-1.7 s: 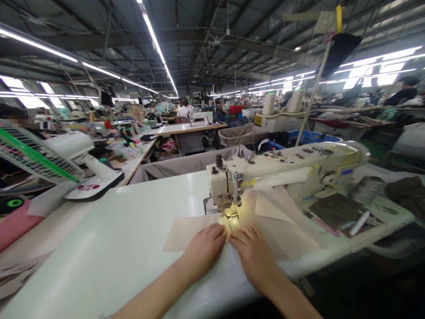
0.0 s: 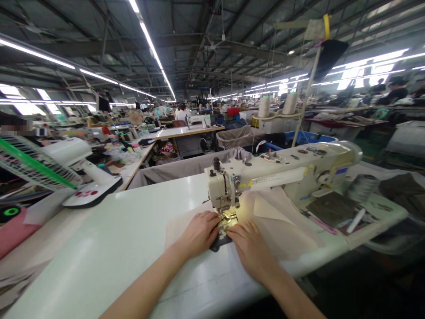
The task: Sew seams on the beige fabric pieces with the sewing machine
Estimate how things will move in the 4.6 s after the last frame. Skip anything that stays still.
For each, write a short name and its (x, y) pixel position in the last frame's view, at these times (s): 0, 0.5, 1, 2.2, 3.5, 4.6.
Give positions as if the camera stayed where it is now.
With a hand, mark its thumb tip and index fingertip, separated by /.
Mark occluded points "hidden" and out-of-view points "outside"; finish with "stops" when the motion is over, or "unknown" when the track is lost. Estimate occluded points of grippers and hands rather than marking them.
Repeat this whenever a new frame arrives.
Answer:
beige fabric piece: (193, 229) (228, 271) (222, 244) (199, 188) stops
beige fabric piece: (276, 225) (276, 225) (276, 225) (264, 232) (204, 249) (202, 251)
left hand: (218, 228)/(223, 225) (223, 246)/(228, 244) (219, 227)/(223, 226) (263, 302)/(258, 239) (178, 247)/(177, 259) (177, 252)/(179, 255)
right hand: (237, 239)/(223, 236) (234, 245)/(228, 248) (228, 230)/(224, 232) unknown

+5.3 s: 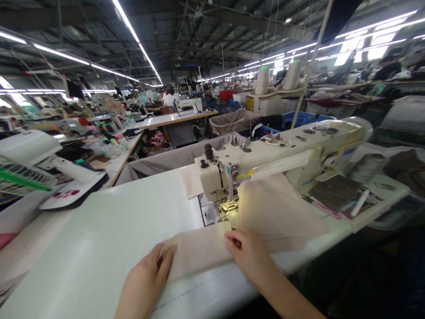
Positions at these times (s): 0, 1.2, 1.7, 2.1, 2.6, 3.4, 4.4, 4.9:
beige fabric piece: (198, 249) (199, 256) (202, 255) (203, 246) (208, 211) (209, 209) (206, 195) (203, 196)
left hand: (171, 249)/(171, 258) (166, 248)/(160, 262) (166, 249)/(164, 260) (175, 246)/(180, 245) (213, 207)/(213, 194) (211, 202)/(214, 193) (216, 219)/(222, 216) (215, 223)/(220, 216)
right hand: (229, 240)/(223, 243) (231, 238)/(227, 242) (231, 239)/(227, 242) (230, 237)/(227, 239) (227, 241)/(222, 235) (225, 235)/(221, 233) (223, 226)/(217, 220) (228, 232)/(221, 225)

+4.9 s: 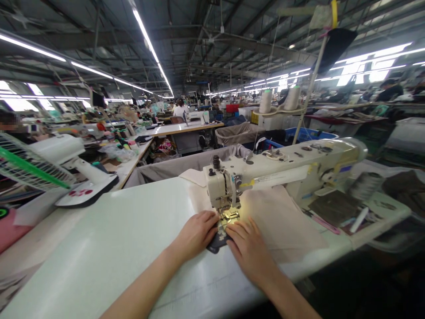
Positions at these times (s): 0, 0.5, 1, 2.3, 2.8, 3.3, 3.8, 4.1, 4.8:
beige fabric piece: (207, 203) (194, 246) (194, 238) (189, 233) (206, 243) (196, 247) (195, 238) (195, 239) (194, 227)
left hand: (217, 230)/(222, 223) (225, 261)/(232, 253) (223, 250)/(230, 245) (205, 221)/(215, 221) (177, 236)/(181, 237) (222, 245)/(229, 232) (220, 238)/(226, 227) (218, 238)/(226, 226) (223, 243)/(226, 244)
right hand: (229, 240)/(223, 232) (233, 250)/(226, 248) (229, 239)/(225, 240) (235, 239)/(229, 236) (248, 252)/(233, 251) (244, 251)/(228, 254) (238, 245)/(225, 247) (238, 244)/(225, 247) (234, 238)/(222, 238)

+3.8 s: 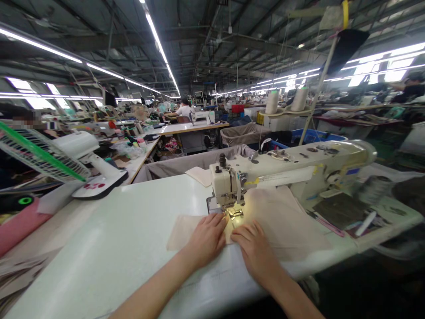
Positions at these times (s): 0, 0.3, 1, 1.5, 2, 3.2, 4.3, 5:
beige fabric piece: (200, 232) (200, 233) (200, 222) (199, 210) (199, 210) (231, 266) (224, 237) (198, 201)
beige fabric piece: (284, 221) (284, 221) (284, 221) (284, 221) (284, 221) (284, 221) (284, 221) (272, 223)
left hand: (223, 234)/(229, 223) (222, 233)/(229, 223) (227, 238)/(229, 240) (222, 222)/(227, 221) (218, 222)/(227, 217) (226, 246)/(234, 243) (221, 229)/(227, 222) (217, 223)/(216, 220)
right hand: (241, 241)/(228, 242) (241, 240)/(228, 242) (238, 235)/(225, 234) (237, 230)/(226, 229) (239, 235)/(226, 231) (237, 244)/(230, 244) (239, 227)/(232, 227) (261, 238)/(257, 237)

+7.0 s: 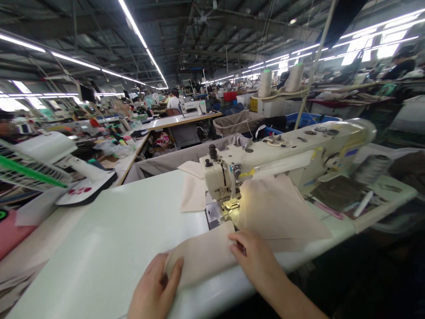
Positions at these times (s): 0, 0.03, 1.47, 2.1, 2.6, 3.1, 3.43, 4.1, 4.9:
beige fabric piece: (201, 253) (200, 253) (200, 262) (202, 263) (203, 258) (211, 212) (212, 209) (213, 208) (208, 195)
left hand: (182, 261)/(176, 269) (181, 261)/(176, 269) (168, 257)/(168, 255) (168, 263)/(169, 255) (174, 262)/(181, 262) (214, 204)/(215, 194) (216, 200)/(218, 192) (213, 199)/(217, 193) (220, 221)/(227, 217)
right hand: (234, 246)/(225, 242) (233, 246)/(224, 242) (231, 241)/(229, 245) (231, 241)/(230, 244) (230, 241)/(226, 240) (229, 237)/(224, 233) (229, 234)/(225, 229) (227, 231)/(224, 228) (226, 224)/(220, 218)

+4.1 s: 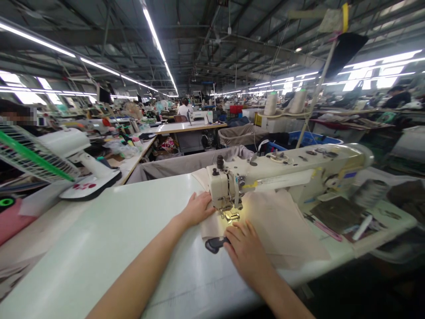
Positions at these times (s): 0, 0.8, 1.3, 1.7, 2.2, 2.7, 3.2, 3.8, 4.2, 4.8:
beige fabric piece: (213, 216) (211, 202) (209, 203) (208, 203) (201, 204) (194, 249) (195, 246) (195, 245) (195, 226) (195, 219)
left hand: (214, 208)/(218, 202) (219, 230)/(226, 228) (217, 228)/(223, 219) (217, 227)/(223, 219) (217, 227)/(221, 219) (221, 241)/(227, 238) (222, 239)/(228, 234) (227, 256)/(233, 253) (223, 233)/(226, 236) (220, 225)/(225, 224)
right hand: (225, 242)/(223, 239) (225, 234)/(220, 228) (229, 242)/(223, 234) (230, 242)/(223, 234) (230, 242)/(223, 235) (228, 245)/(223, 242) (229, 242)/(224, 240) (233, 248)/(226, 243) (226, 232)/(222, 229) (226, 244)/(222, 239)

